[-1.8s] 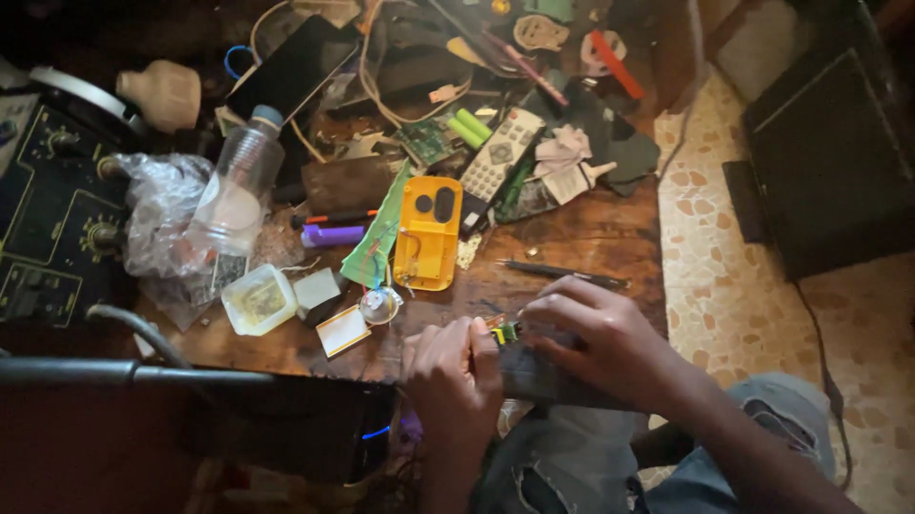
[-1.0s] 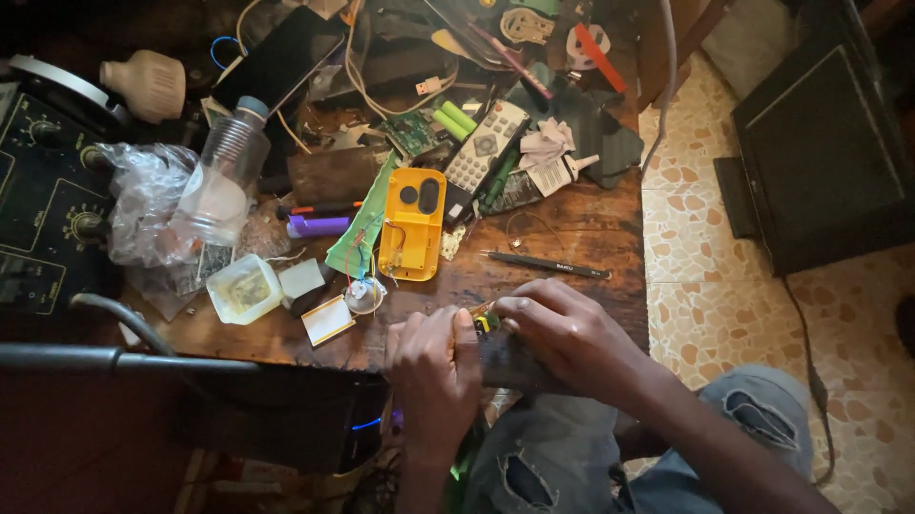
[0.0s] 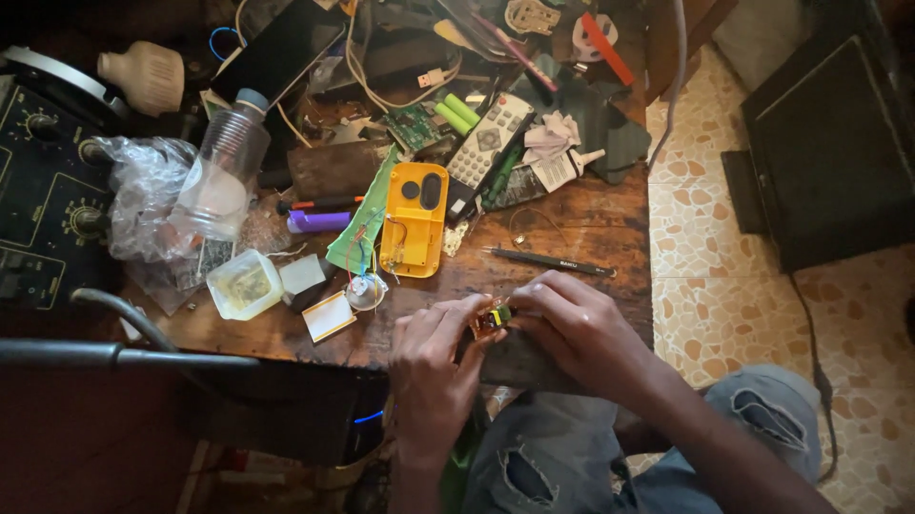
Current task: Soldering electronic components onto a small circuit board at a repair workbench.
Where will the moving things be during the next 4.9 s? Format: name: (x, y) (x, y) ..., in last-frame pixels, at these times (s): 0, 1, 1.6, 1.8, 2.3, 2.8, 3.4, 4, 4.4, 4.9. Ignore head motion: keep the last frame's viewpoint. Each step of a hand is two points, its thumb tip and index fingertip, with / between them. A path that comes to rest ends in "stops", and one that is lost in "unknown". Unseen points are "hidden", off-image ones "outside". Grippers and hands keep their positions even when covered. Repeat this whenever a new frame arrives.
white-handled soldering iron: hidden hidden hidden hidden hidden hidden hidden outside outside (830, 240)
left hand: (506, 332)/(489, 298) (497, 332)/(486, 298) (503, 335)/(487, 303) (497, 333)/(488, 299) (485, 333)/(495, 300) (470, 345)/(490, 303) (516, 347)/(509, 318) (506, 340)/(499, 320) (502, 339)/(489, 325) (482, 340)/(467, 326)
right hand: (515, 318)/(512, 303) (527, 314)/(502, 280) (545, 321)/(509, 255) (535, 325)/(506, 254) (538, 326)/(506, 272) (547, 309)/(527, 281) (569, 293)/(567, 296) (588, 202)/(599, 132) outside outside/(870, 255)

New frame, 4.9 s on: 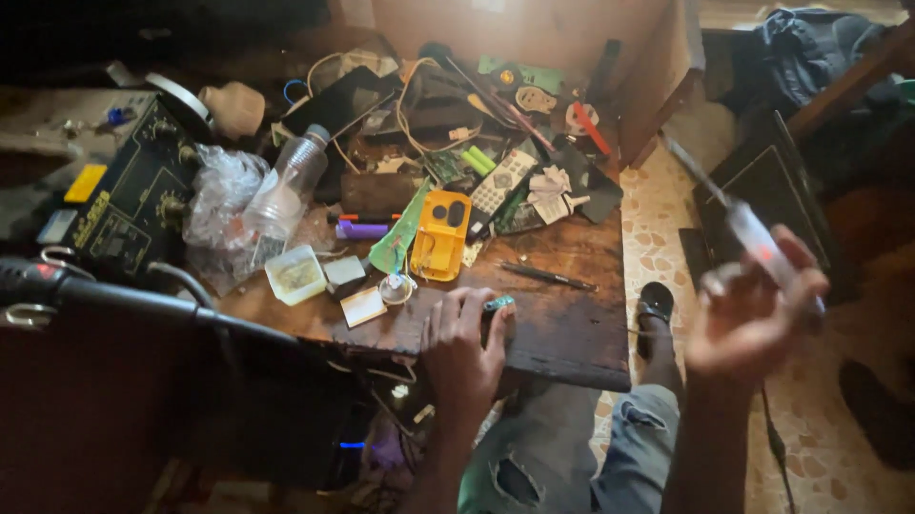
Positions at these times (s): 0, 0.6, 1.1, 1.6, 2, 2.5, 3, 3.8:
white-handled soldering iron: (746, 224) (626, 436) (456, 395) (381, 423) (423, 415) stops
black tweezers: (548, 276) (548, 276) (548, 276) (525, 276) (499, 301) (463, 336) (468, 342) (469, 344)
left hand: (506, 309)/(495, 298) (602, 477)/(595, 430) (471, 432)/(462, 417) (376, 439)/(396, 438) (417, 430)/(429, 447) (410, 433)/(437, 437) (412, 434)/(423, 428) (418, 430)/(435, 444)
right hand: (803, 280)/(772, 238) (647, 452)/(619, 430) outside (555, 288)/(561, 280) (508, 345)/(507, 328) (473, 344)/(490, 352) (490, 345)/(504, 354) (486, 341)/(502, 364)

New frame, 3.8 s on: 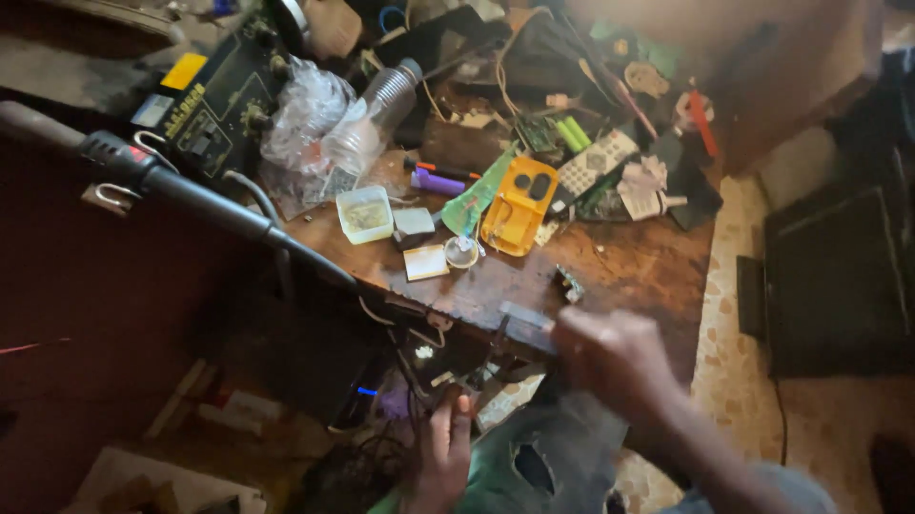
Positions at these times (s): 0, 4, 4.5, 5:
white-handled soldering iron: (473, 381) hidden (633, 399) (876, 448)
black tweezers: (532, 326) (684, 263) (630, 275) (630, 275)
right hand: (558, 327)/(568, 354) (712, 288)/(712, 290) (699, 336)/(702, 329) outside

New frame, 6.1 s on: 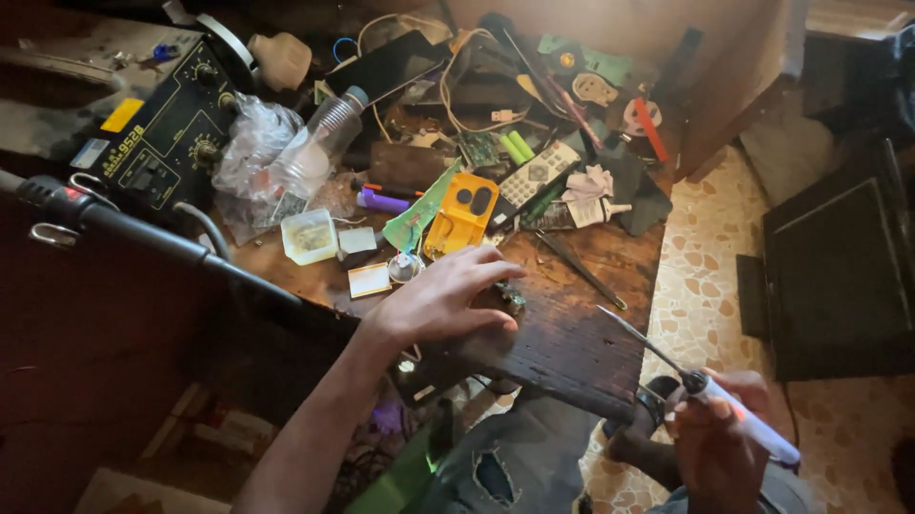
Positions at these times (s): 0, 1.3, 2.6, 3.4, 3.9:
small green circuit board: (509, 298) (509, 334) stops
white-handled soldering iron: (706, 390) (647, 368) (628, 366) (623, 367) (631, 354)
left hand: (514, 326)/(524, 275) (513, 350)/(514, 312) (503, 336)/(498, 301) (504, 335)/(499, 298) (500, 333)/(507, 302)
right hand: (726, 407)/(712, 383) (649, 383)/(652, 363) (633, 371)/(636, 360) (631, 371)/(632, 362) (640, 358)/(635, 353)

